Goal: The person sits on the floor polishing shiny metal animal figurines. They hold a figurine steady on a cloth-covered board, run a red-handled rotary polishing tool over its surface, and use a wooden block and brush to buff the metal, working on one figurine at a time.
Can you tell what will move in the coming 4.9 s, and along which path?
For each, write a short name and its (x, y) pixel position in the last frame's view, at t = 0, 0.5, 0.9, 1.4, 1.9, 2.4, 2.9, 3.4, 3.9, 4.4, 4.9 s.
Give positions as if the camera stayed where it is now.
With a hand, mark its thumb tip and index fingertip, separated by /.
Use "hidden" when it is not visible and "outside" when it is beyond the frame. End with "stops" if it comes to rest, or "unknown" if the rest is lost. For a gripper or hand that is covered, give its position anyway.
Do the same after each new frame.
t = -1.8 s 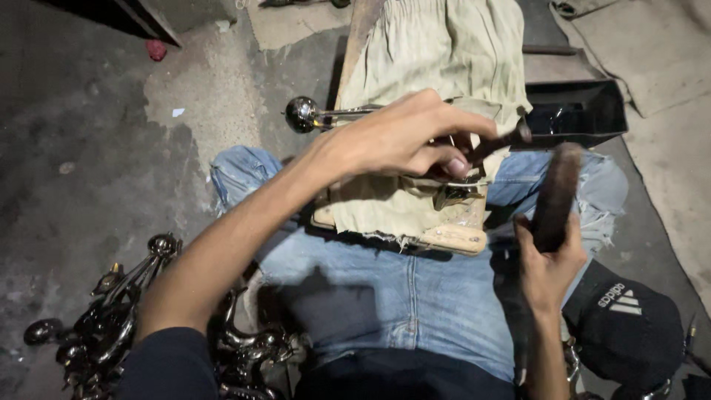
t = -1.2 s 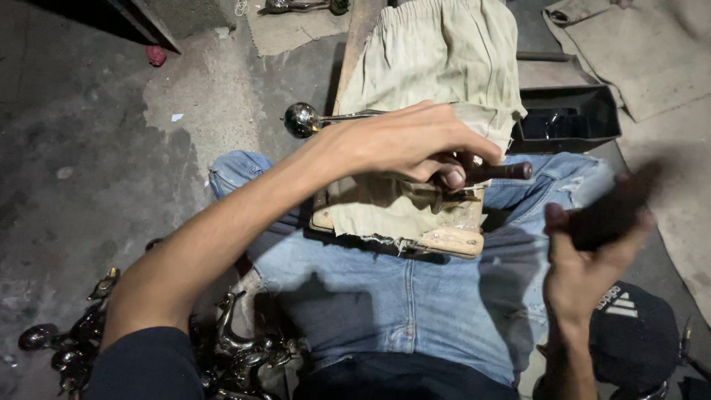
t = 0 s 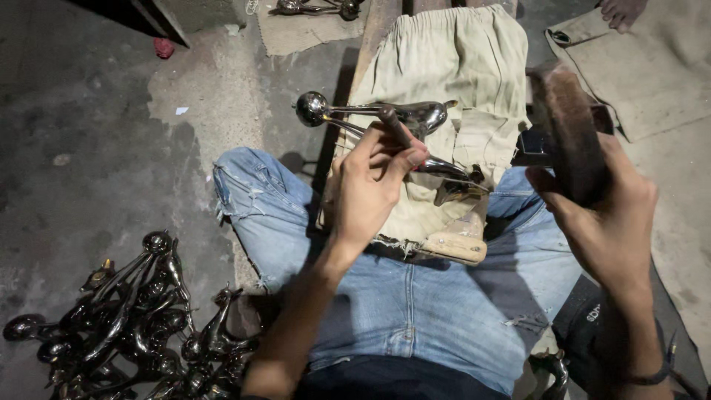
red-handled metal rod tool: (401, 133) (399, 135) (401, 134) (408, 134) (431, 136) (440, 158) (458, 174) (456, 136) (475, 164) (472, 169) (472, 150)
dark wooden block: (570, 136) (610, 58) (476, 72) (470, 79) (568, 69) (631, 144) (550, 206) (569, 223) (543, 200) (573, 197) (544, 150)
left hand: (420, 148)/(414, 140) (406, 152)/(406, 141) (405, 149)/(409, 138) (403, 152)/(412, 138) (413, 156)/(433, 126) (421, 166)/(450, 141) (433, 179)/(465, 158) (441, 144)/(472, 127) (435, 159)/(480, 153) (443, 165)/(473, 162) (443, 160)/(475, 141)
right hand: (536, 176)/(569, 137) (557, 116)/(547, 43) (562, 86)/(525, 35) (557, 101)/(515, 50) (565, 123)/(569, 46) (582, 167)/(589, 126) (543, 203)/(574, 168) (513, 235)/(553, 219) (508, 219)/(534, 206) (541, 204)/(579, 158) (564, 188)/(588, 124)

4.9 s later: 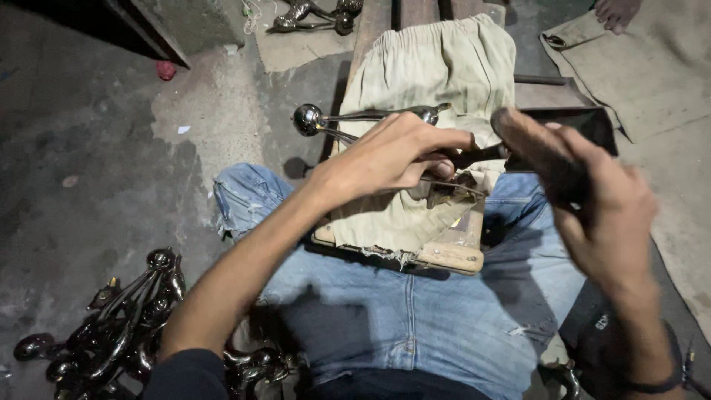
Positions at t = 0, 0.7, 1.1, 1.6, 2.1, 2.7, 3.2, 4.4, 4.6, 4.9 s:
red-handled metal rod tool: (469, 158) (414, 128) (404, 131) (415, 138) (434, 147) (456, 172) (455, 155) (488, 176) (485, 170) (488, 177)
dark wooden block: (541, 156) (582, 115) (532, 91) (473, 89) (509, 109) (667, 176) (578, 216) (578, 216) (637, 197) (603, 206)
left hand: (440, 169)/(471, 149) (421, 147)/(425, 132) (406, 150)/(410, 135) (408, 150)/(420, 134) (414, 161)/(435, 133) (436, 170)/(458, 160) (438, 160)/(470, 147) (439, 168)/(498, 156) stops
right hand: (563, 193)/(583, 128) (549, 160)/(581, 124) (546, 135)/(563, 76) (536, 89)/(513, 39) (570, 124)/(546, 63) (594, 157)/(582, 129) (547, 222)/(570, 197) (547, 216)/(584, 180) (568, 214)/(609, 178) (568, 210)/(594, 174)

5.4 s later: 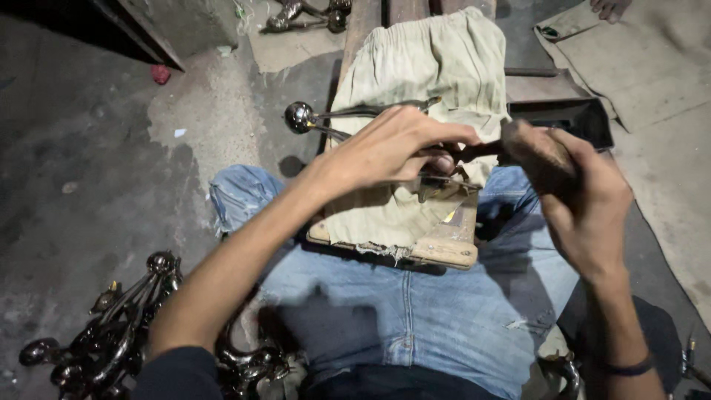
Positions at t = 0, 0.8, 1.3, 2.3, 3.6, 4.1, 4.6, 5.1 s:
shiny metal deer figurine on a ball: (383, 110) (383, 110) (383, 110) (383, 110) (383, 110) (386, 137) (388, 144) (401, 195)
red-handled metal rod tool: (472, 152) (461, 147) (406, 136) (418, 137) (256, 93) (269, 116) (250, 113) (231, 118)
dark wooden block: (541, 159) (561, 138) (607, 199) (516, 68) (520, 201) outside stops
left hand: (440, 158)/(475, 140) (436, 161)/(466, 138) (407, 148)/(414, 134) (414, 156)/(424, 130) (277, 89)/(278, 83) (296, 89)/(281, 110) (294, 103)/(267, 108) (276, 141)/(239, 123)
right hand: (557, 184)/(576, 132) (564, 169)/(575, 106) (551, 204)/(578, 198) (539, 111)/(529, 56) (508, 226)/(536, 194) (437, 198)/(447, 160) (451, 216)/(456, 175) (447, 241)/(464, 206)

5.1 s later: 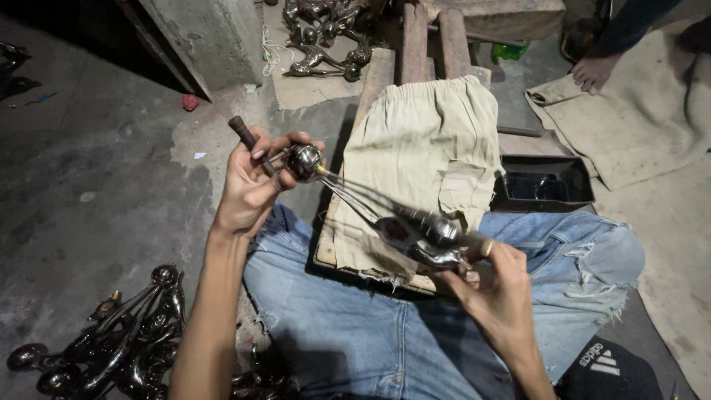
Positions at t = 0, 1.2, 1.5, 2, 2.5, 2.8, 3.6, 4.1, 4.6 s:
shiny metal deer figurine on a ball: (402, 228) (448, 267) (448, 267) (440, 255) (422, 234) (395, 191) stops
red-handled metal rod tool: (254, 147) (353, 131) (364, 165) (391, 149) (345, 143) (332, 175) (351, 268) (352, 268) (358, 267)
thin white string: hidden (384, 136) (406, 207) (418, 200) stops
left hand: (292, 170)/(260, 152) (384, 168)/(378, 127) (382, 192)/(377, 159) (410, 161)/(394, 150) (375, 148)/(355, 132) (362, 176)/(348, 174) (389, 288)/(367, 253) (386, 284)/(373, 243) (390, 280)/(377, 241)
right hand: (441, 277)/(458, 244) (393, 136)/(389, 117) (451, 222)/(433, 178) (479, 297)/(491, 284) (535, 270)/(547, 244) (581, 264)/(588, 250) (495, 256)/(493, 237) (525, 257)/(529, 230) (555, 229)/(561, 208)

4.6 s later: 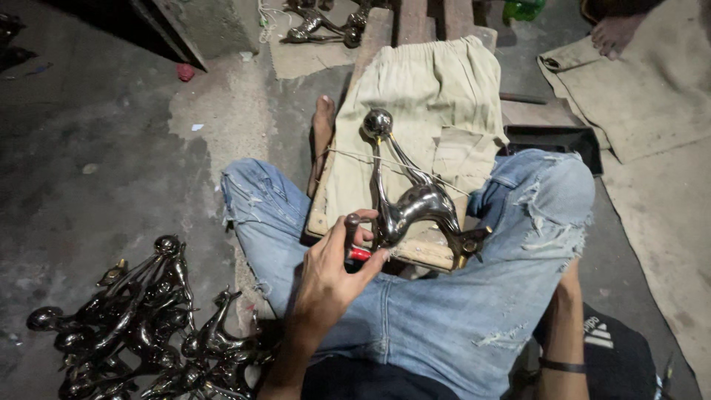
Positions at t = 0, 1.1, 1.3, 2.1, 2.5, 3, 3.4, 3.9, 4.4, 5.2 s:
red-handled metal rod tool: (352, 239) (343, 229) (342, 231) (384, 178) (416, 206) (424, 213) (409, 212) (412, 211) (374, 208) (357, 213)
dark wooden block: hidden (456, 165) (463, 163) (525, 253) (514, 235) (518, 253) (550, 241) (559, 248) (476, 234) (513, 183)
left hand: (384, 252)/(372, 214) (366, 225)/(348, 224) (368, 228)/(349, 227) (384, 197)/(396, 167) (383, 205)/(434, 190) (385, 209)/(440, 194) (371, 200)/(423, 194) (377, 203)/(422, 196) (373, 200)/(396, 194) (362, 213)/(365, 202)
right hand: (559, 204)/(567, 182) (450, 207)/(474, 180) (454, 203)/(480, 173) (493, 258)/(527, 247) (490, 264)/(516, 240) (491, 271)/(538, 235) (516, 262)/(583, 236) (521, 266)/(583, 249) (502, 261)/(513, 226) (504, 227)/(517, 173)

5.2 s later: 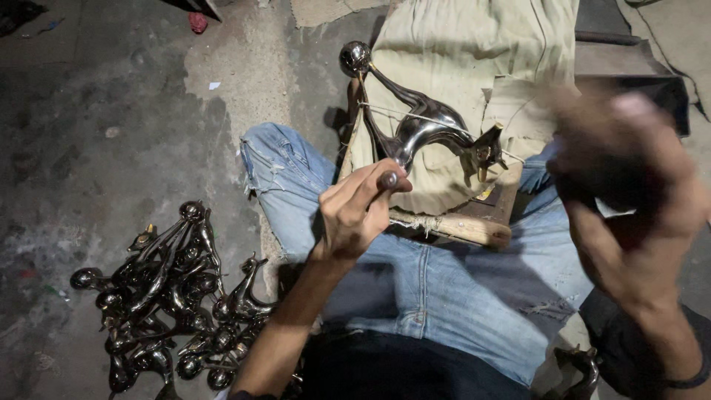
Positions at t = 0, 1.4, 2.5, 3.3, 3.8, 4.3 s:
red-handled metal rod tool: (388, 181) (431, 186) (447, 155) (393, 163) (391, 178) (387, 168)
dark wooden block: (605, 150) (522, 207) (529, 165) (521, 169) (595, 125) (486, 165)
left hand: (393, 180)/(397, 169) (403, 186)/(435, 175) (416, 164)/(460, 139) (386, 169)/(398, 150) (385, 182)/(391, 161) (381, 178)/(399, 153)
right hand: (560, 200)/(590, 135) (544, 238)/(545, 199) (539, 210)/(576, 146) (530, 214)/(545, 154) (522, 177)/(567, 113) (538, 173)/(519, 120)

